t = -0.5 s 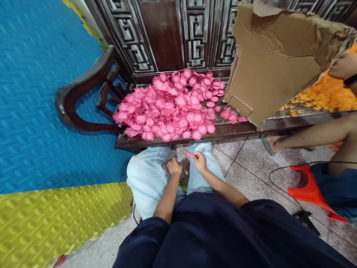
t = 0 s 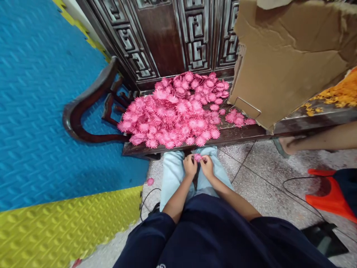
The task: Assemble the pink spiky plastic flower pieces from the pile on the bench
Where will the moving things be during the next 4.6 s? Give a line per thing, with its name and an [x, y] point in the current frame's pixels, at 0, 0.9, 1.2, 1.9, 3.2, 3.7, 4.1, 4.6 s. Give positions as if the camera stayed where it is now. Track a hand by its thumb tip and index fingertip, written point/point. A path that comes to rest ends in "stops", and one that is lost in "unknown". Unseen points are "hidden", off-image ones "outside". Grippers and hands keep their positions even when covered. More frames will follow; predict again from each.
pink spiky plastic flower piece: [197, 158] [175, 105] [172, 95] hidden hidden hidden hidden hidden
pink spiky plastic flower piece: hidden [170, 147] [174, 159] [179, 157] [131, 107] hidden hidden hidden
left hand: [194, 160]/[195, 157] [172, 146]/[172, 144] [175, 161]/[176, 158] [178, 159]/[178, 157] [131, 99]/[124, 103] [166, 150]/[162, 149] [175, 158]/[174, 155] [176, 157]/[175, 154]
right hand: [202, 159]/[201, 160] [178, 104]/[179, 105] [174, 93]/[176, 94] [206, 164]/[204, 163] [204, 157]/[202, 157] [224, 144]/[224, 141] [214, 108]/[215, 105] [214, 101]/[217, 100]

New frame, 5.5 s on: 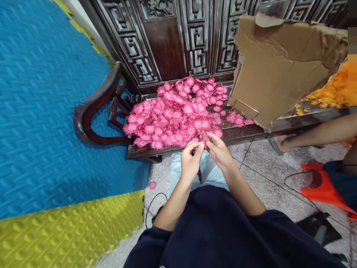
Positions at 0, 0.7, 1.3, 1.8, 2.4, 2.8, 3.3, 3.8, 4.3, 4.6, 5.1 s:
pink spiky plastic flower piece: [204, 139] [202, 148] [204, 154] [203, 152] [201, 152] [200, 153] [200, 152] [203, 153] [201, 154] stops
left hand: [203, 144]/[206, 146] [200, 150]/[199, 154] [203, 152]/[202, 153] [200, 149]/[201, 154] [189, 150]/[192, 154] [186, 150]/[189, 154] [203, 154]/[195, 152] [200, 154]/[202, 155] [202, 155]/[200, 159] [200, 153]/[202, 154] [200, 155]/[198, 159]
right hand: [205, 142]/[206, 134] [202, 148]/[202, 142] [204, 154]/[199, 151] [205, 149]/[203, 153] [205, 152]/[206, 154] [204, 152]/[207, 155] [205, 150]/[203, 154] [206, 151]/[205, 154] [204, 154]/[202, 157] [203, 154]/[202, 156] [201, 156]/[200, 159]

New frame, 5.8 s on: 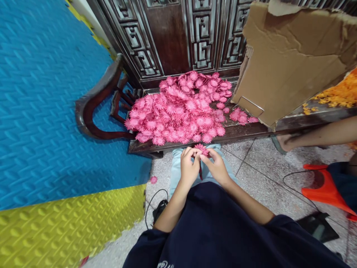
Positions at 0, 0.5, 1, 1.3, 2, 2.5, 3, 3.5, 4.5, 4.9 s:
pink spiky plastic flower piece: [201, 151] [202, 153] [200, 154] [202, 154] [200, 152] [201, 153] [201, 153] [200, 153] [198, 156] [197, 158]
left hand: [200, 151]/[202, 155] [199, 151]/[196, 159] [188, 151]/[187, 159] [185, 150]/[185, 157] [200, 154]/[199, 155] [190, 151]/[191, 153] [191, 156]/[200, 155] [198, 153]/[197, 152] [194, 155]/[193, 148] [189, 155]/[186, 148]

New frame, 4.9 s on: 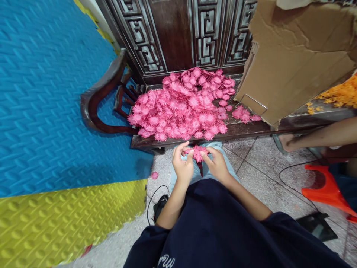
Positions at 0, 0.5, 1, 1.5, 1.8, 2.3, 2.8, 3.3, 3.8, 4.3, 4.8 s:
pink spiky plastic flower piece: [199, 153] [197, 154] [227, 144] [211, 158] [211, 154] [209, 154] [208, 154] [207, 155] [198, 154] stops
pink spiky plastic flower piece: [188, 151] [185, 153] [128, 149] [161, 137] [164, 125] [172, 86] hidden hidden hidden hidden hidden
left hand: [191, 150]/[188, 143] [186, 151]/[180, 147] [139, 150]/[135, 151] [165, 137]/[161, 142] [168, 121]/[164, 126] [175, 88]/[175, 84] [168, 105]/[166, 100] [194, 153]/[195, 152] [196, 154]/[195, 151] [196, 155]/[196, 150] [199, 156]/[198, 153]
right hand: [201, 152]/[202, 157] [202, 154]/[201, 160] [228, 147]/[223, 151] [213, 158]/[213, 162] [214, 154]/[213, 157] [212, 154]/[211, 158] [211, 155]/[210, 158] [210, 155]/[208, 157] [199, 155]/[198, 157] [201, 155]/[199, 155] [201, 155]/[200, 154]

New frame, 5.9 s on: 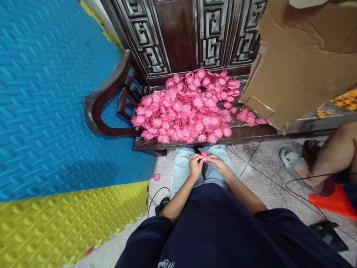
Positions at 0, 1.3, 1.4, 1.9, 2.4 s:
pink spiky plastic flower piece: [205, 156] [204, 134] [218, 138] [257, 162] [247, 165]
left hand: [205, 158]/[205, 159] [202, 131]/[202, 130] [207, 130]/[207, 130] [194, 132]/[194, 133] [184, 136]/[184, 139]
right hand: [206, 159]/[207, 159] [209, 136]/[211, 135] [221, 142]/[223, 141] [259, 167]/[259, 168] [249, 168]/[249, 168]

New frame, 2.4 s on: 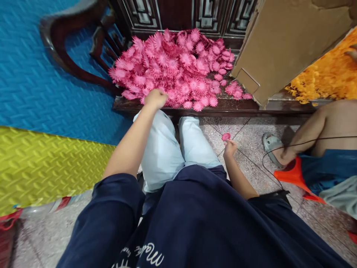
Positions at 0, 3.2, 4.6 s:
pink spiky plastic flower piece: [226, 137] [216, 59] [193, 29]
right hand: [227, 139]/[228, 140] [219, 61]/[220, 61] [198, 25]/[201, 32]

